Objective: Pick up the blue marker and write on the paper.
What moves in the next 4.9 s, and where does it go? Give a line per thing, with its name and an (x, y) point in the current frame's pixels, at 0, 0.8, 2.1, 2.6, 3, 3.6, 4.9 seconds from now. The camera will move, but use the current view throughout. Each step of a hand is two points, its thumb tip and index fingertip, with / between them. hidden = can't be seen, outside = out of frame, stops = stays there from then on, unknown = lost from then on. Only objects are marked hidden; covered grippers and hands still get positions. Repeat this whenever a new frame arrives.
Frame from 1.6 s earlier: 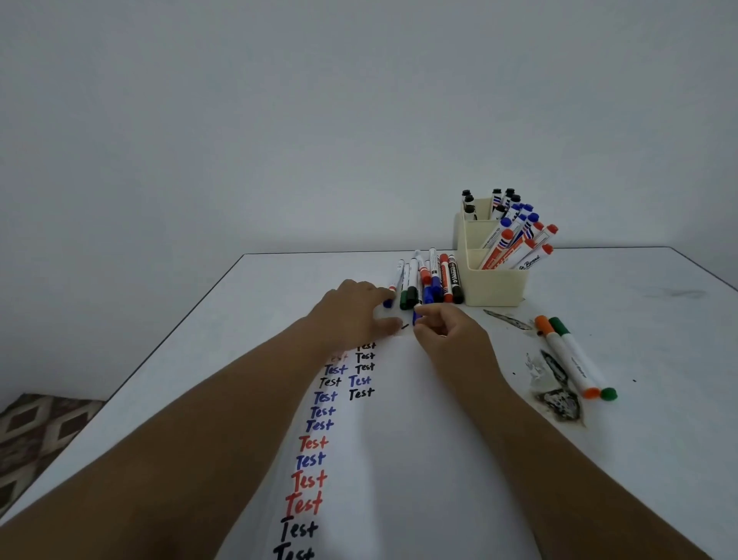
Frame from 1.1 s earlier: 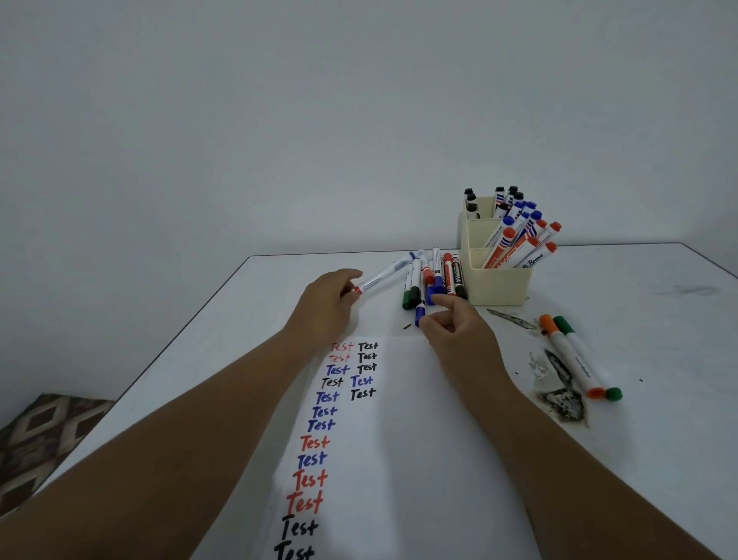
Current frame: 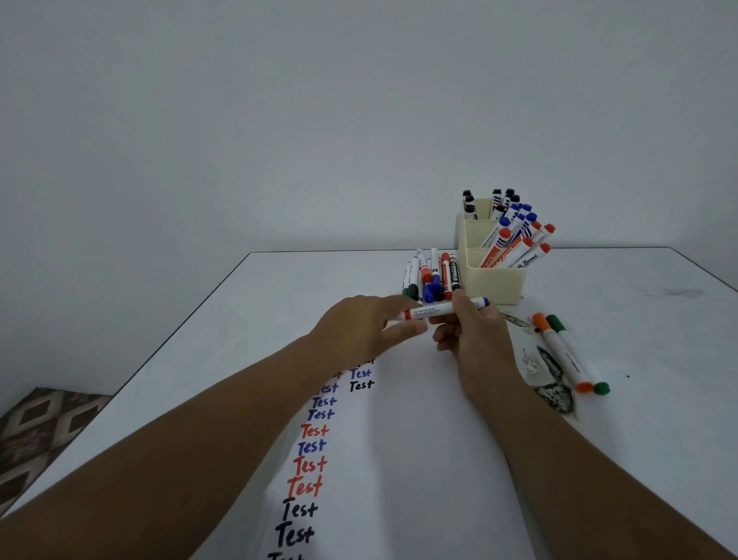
blue marker with white barrel and red band: (444, 308) (444, 309) (396, 355) (393, 359) (395, 357) (402, 354) (429, 341)
left hand: (422, 321)/(416, 295) (352, 332)/(346, 299) (337, 368)/(336, 326) (338, 367)/(337, 326) (337, 367)/(336, 327) (337, 368)/(337, 327) (334, 341)/(327, 309)
right hand: (459, 290)/(448, 299) (464, 287)/(457, 297) (366, 364)/(373, 358) (360, 364)/(370, 361) (367, 361)/(375, 358) (374, 361)/(385, 355) (400, 343)/(406, 337)

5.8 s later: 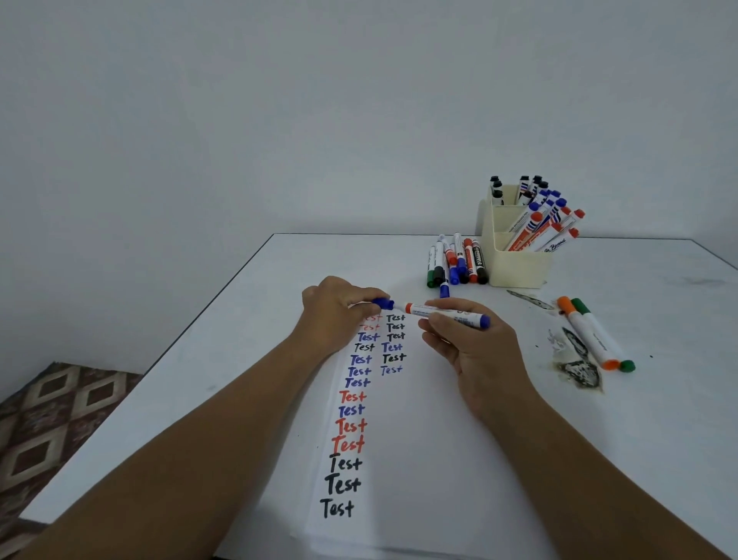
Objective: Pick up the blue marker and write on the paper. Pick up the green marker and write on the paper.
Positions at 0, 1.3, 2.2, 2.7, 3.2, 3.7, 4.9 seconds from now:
blue marker with white barrel and red band: (445, 314) (452, 311) (536, 167) (515, 207) (511, 212) stops
blue marker cap: (384, 304) (407, 316) (515, 200) hidden hidden hidden hidden
green marker with white barrel: (431, 267) (431, 267) (431, 267) (431, 267) (431, 267) (431, 267) (451, 281)
left hand: (378, 300)/(388, 298) (404, 324)/(390, 293) (402, 325)/(382, 287) (402, 326)/(383, 288) (403, 326)/(381, 293) (417, 298)/(403, 274) (422, 281)/(437, 272)
right hand: (432, 318)/(433, 304) (449, 307)/(465, 295) (555, 152)/(554, 135) (546, 199)/(530, 184) (464, 269)/(461, 236) (470, 294)/(468, 271) (473, 270)/(486, 262)

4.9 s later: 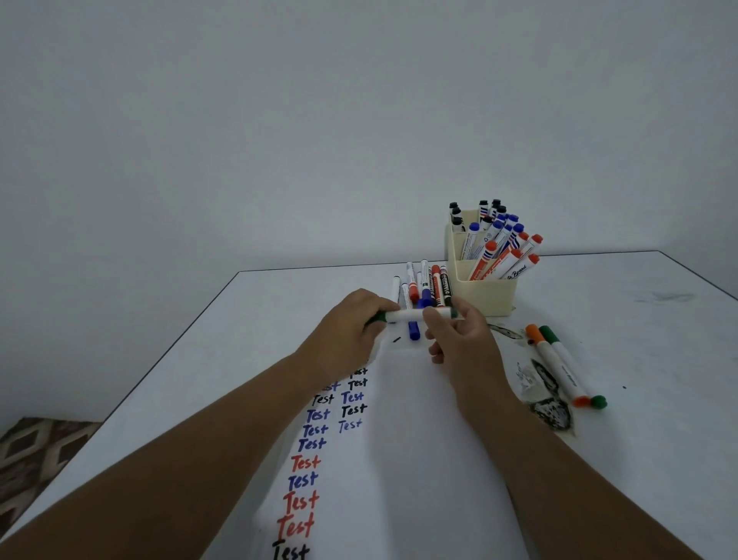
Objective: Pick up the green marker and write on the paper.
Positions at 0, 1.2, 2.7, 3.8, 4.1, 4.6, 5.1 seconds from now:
green marker with white barrel: (415, 315) (434, 321) (387, 384) (384, 387) (385, 387) (389, 383) (393, 382)
green marker cap: (378, 316) hidden (322, 338) stops
left hand: (381, 320)/(396, 309) (361, 358)/(347, 319) (324, 395)/(306, 342) stops
right hand: (430, 307)/(447, 295) (427, 315)/(438, 313) (339, 416)/(350, 412) (339, 420)/(350, 417) (340, 421)/(351, 417) (349, 418)/(355, 413) (354, 414)/(360, 411)

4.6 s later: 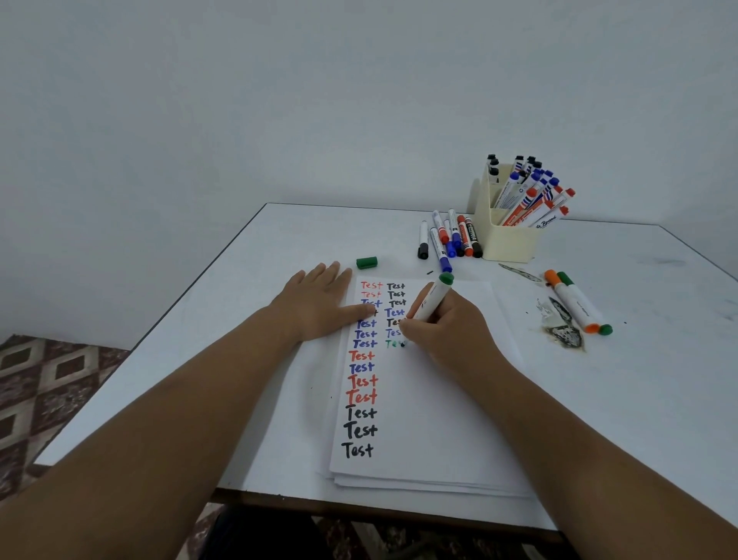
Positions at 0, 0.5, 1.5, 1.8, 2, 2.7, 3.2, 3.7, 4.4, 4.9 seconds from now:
green marker with white barrel: (430, 303) (435, 302) (451, 284) (449, 282) (452, 280) (448, 281) (445, 283) (436, 284) (429, 287) (436, 286)
green marker cap: (367, 262) (367, 262) (369, 261) (368, 261) (372, 256) (390, 279) (393, 280) (395, 280) (391, 284) (398, 285)
left hand: (371, 308)/(347, 266) (372, 309)/(347, 266) (370, 262)/(363, 248) (363, 261)/(365, 258) (360, 256)/(371, 255) (380, 276)/(389, 278) (379, 276)/(391, 274) (383, 276)/(394, 273) (368, 286)/(383, 290) (381, 283)/(387, 291)
right hand: (401, 323)/(409, 318) (407, 320)/(415, 316) (453, 279)/(458, 275) (456, 281)/(457, 275) (460, 280)/(458, 273) (457, 280)/(453, 274) (453, 283)/(450, 275) (448, 284)/(445, 277) (437, 282)/(435, 277) (441, 278)/(442, 275)

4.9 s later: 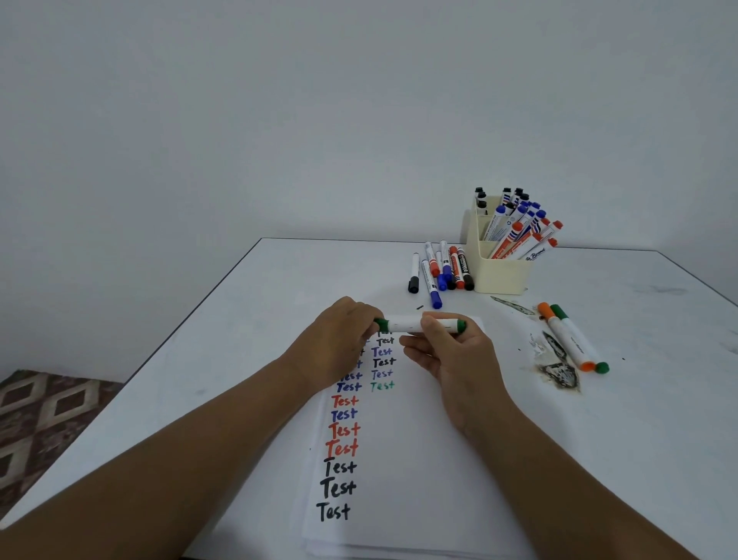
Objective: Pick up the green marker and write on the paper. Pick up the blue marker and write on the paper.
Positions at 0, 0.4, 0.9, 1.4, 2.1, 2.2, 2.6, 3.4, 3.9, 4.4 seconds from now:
green marker with white barrel: (422, 324) (437, 317) (456, 311) (541, 273) (518, 177) (512, 178) (494, 204) (487, 225) stops
green marker cap: (383, 324) (400, 308) (416, 313) (506, 293) (498, 210) (495, 207) (483, 227) hidden hidden hidden
blue marker with blue striped label: (431, 284) (431, 284) (431, 284) (431, 284) (431, 284) (431, 284) (431, 284) (431, 284) (417, 283) (386, 267)
blue marker cap: (436, 300) (436, 300) (436, 300) (436, 300) (436, 300) (436, 300) (436, 300) (436, 300) (417, 285) (416, 244)
left hand: (366, 322)/(374, 330) (400, 348)/(384, 308) (389, 336)/(384, 316) (388, 340)/(384, 322) (382, 324)/(380, 307) (380, 321)/(378, 306) (384, 329)/(379, 310) (383, 325)/(374, 306) (384, 325)/(373, 302) (358, 293)/(355, 299)
right hand: (425, 318)/(426, 313) (452, 315)/(456, 310) (473, 305)/(485, 292) (552, 264)/(569, 236) (534, 160)/(537, 130) (528, 162)/(530, 137) (510, 181)/(504, 175) (456, 272)/(423, 279) (422, 282)/(413, 280) (418, 256)/(412, 248)

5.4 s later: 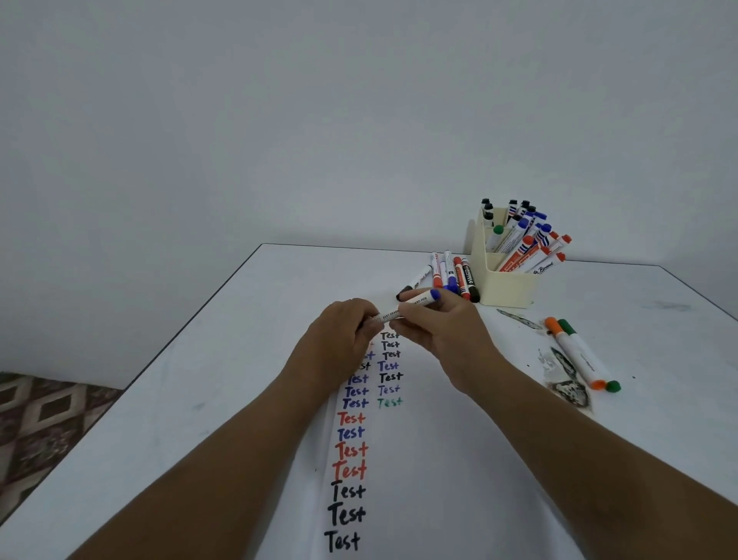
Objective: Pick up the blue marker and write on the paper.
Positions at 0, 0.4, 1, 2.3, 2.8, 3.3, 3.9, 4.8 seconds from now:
blue marker with blue striped label: (408, 306) (410, 305) (445, 327) (419, 367) (428, 359) (424, 362) (429, 361) (434, 357)
left hand: (378, 317)/(375, 322) (380, 319)/(373, 327) (390, 327)/(362, 301) (363, 362)/(352, 328) stops
right hand: (402, 307)/(403, 299) (407, 305)/(407, 300) (456, 315)/(448, 318) (387, 390)/(399, 373) (394, 379)/(407, 363) (391, 383)/(404, 368) (398, 383)/(409, 369) (404, 383)/(415, 368)

